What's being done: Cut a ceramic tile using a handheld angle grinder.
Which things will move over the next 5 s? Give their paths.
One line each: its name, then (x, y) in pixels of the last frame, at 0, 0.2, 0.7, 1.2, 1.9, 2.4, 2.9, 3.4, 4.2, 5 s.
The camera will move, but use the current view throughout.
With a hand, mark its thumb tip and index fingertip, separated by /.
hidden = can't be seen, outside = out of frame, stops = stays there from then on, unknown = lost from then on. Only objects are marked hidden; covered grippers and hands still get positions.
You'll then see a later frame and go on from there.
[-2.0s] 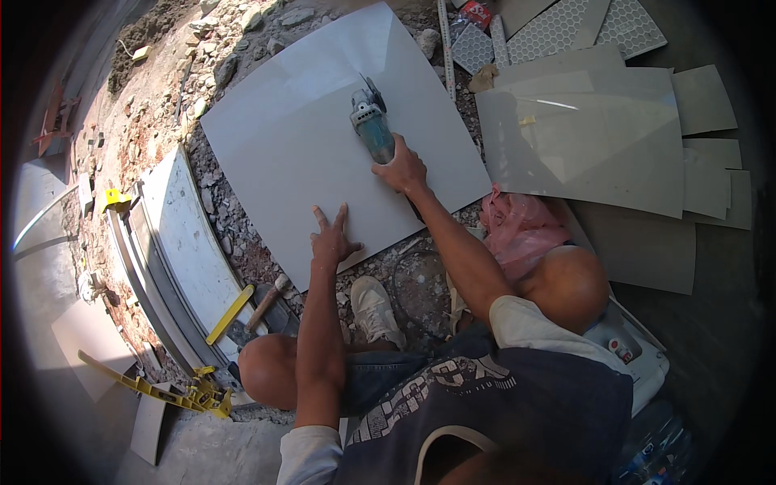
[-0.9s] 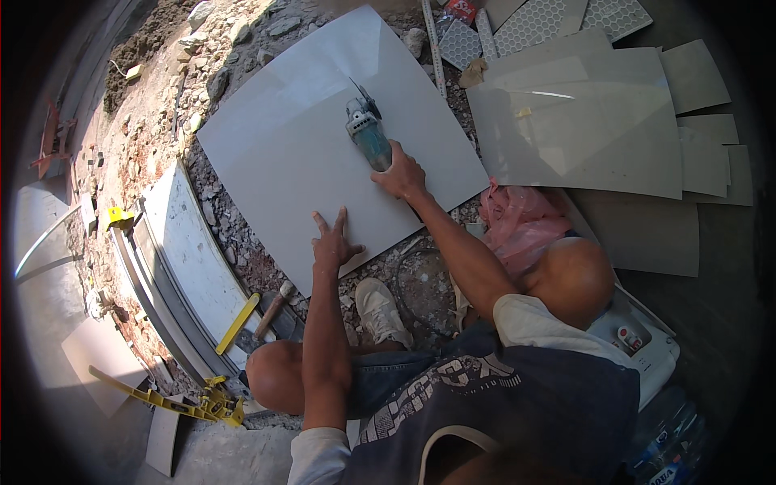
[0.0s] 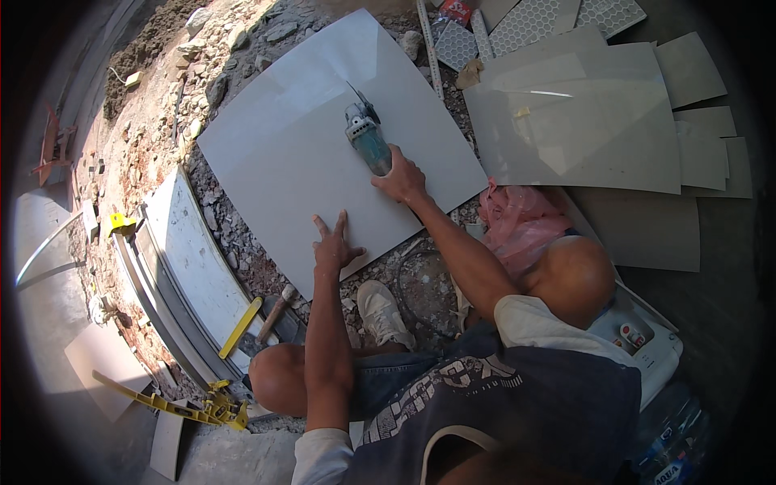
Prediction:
teal corded angle grinder: (367, 138) (368, 138) (369, 139) (367, 139) (365, 134) (364, 130) hidden hidden hidden (402, 93)

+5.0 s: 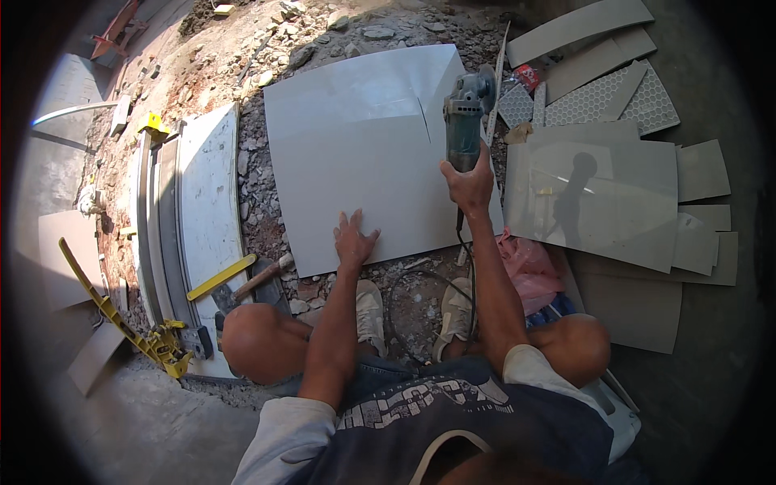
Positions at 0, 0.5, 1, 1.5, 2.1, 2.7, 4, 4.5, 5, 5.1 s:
teal corded angle grinder: (464, 124) (492, 111) (534, 67) hidden hidden hidden hidden hidden (347, 160) (364, 149)
left hand: (381, 243)/(365, 212) (348, 254)/(349, 262) (347, 226)/(336, 232) (195, 472)/(179, 451) (55, 212)/(67, 211) (112, 368)/(108, 342) unknown
right hand: (447, 162)/(475, 138) (466, 150)/(492, 126) (503, 121)/(525, 98) unknown

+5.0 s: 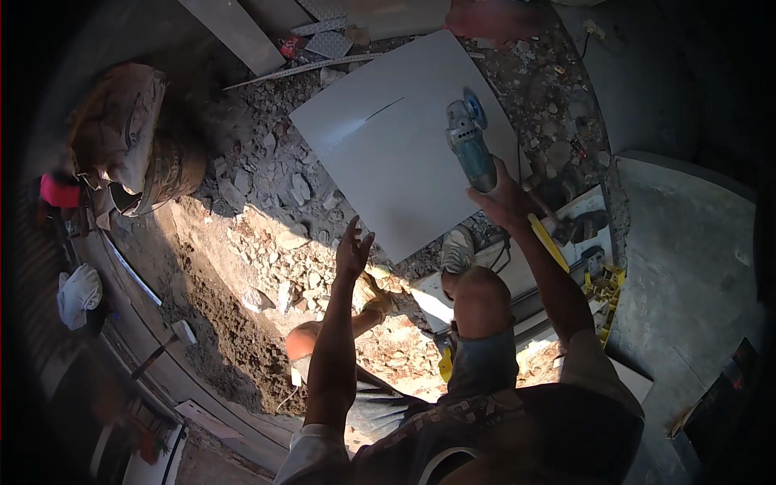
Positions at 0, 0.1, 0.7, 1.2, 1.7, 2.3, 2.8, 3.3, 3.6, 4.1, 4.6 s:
teal corded angle grinder: (469, 144) (443, 141) (385, 134) (389, 131) (397, 123) (400, 126) stops
left hand: (371, 237)/(353, 219) (370, 225)/(354, 206) (390, 248)/(383, 224) (390, 246)/(386, 223) (427, 197)/(404, 178) (423, 151)/(402, 148) stops
right hand: (470, 190)/(489, 156) (446, 181)/(465, 150) (395, 170)/(406, 139) (400, 167)/(411, 136) (406, 156)/(420, 127) (413, 158)/(421, 134) stops

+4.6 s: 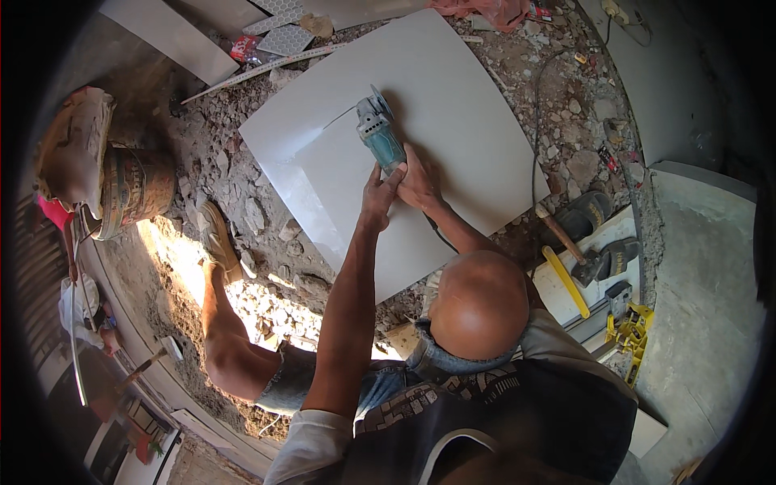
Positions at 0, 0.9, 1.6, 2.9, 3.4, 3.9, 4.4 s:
left hand: (404, 166)/(383, 161) (405, 166)/(385, 162) (406, 168)/(385, 163) (410, 173)/(393, 167) (410, 175)/(391, 169) stops
right hand: (390, 176)/(406, 144) (393, 180)/(408, 145) (394, 181)/(409, 146) (395, 184)/(411, 151) (398, 185)/(412, 154) stops

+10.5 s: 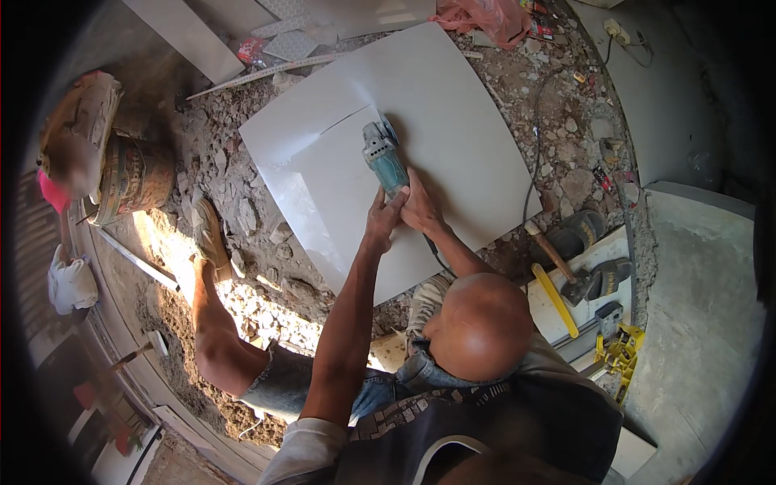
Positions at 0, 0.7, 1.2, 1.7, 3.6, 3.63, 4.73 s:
teal corded angle grinder: (384, 158) (380, 153) (380, 150) (377, 148) (374, 143) (374, 143) (382, 156)
left hand: (408, 189)/(387, 184) (402, 180)/(383, 176) (400, 178)/(381, 174) (398, 175)/(379, 171) (396, 169)/(377, 167) (397, 171)/(378, 168) (403, 185)/(384, 179)
right hand: (395, 196)/(411, 167) (391, 192)/(409, 162) (390, 189)/(408, 158) (388, 187)/(405, 157) (387, 179)/(402, 153) (388, 180)/(403, 154) (392, 198)/(410, 168)

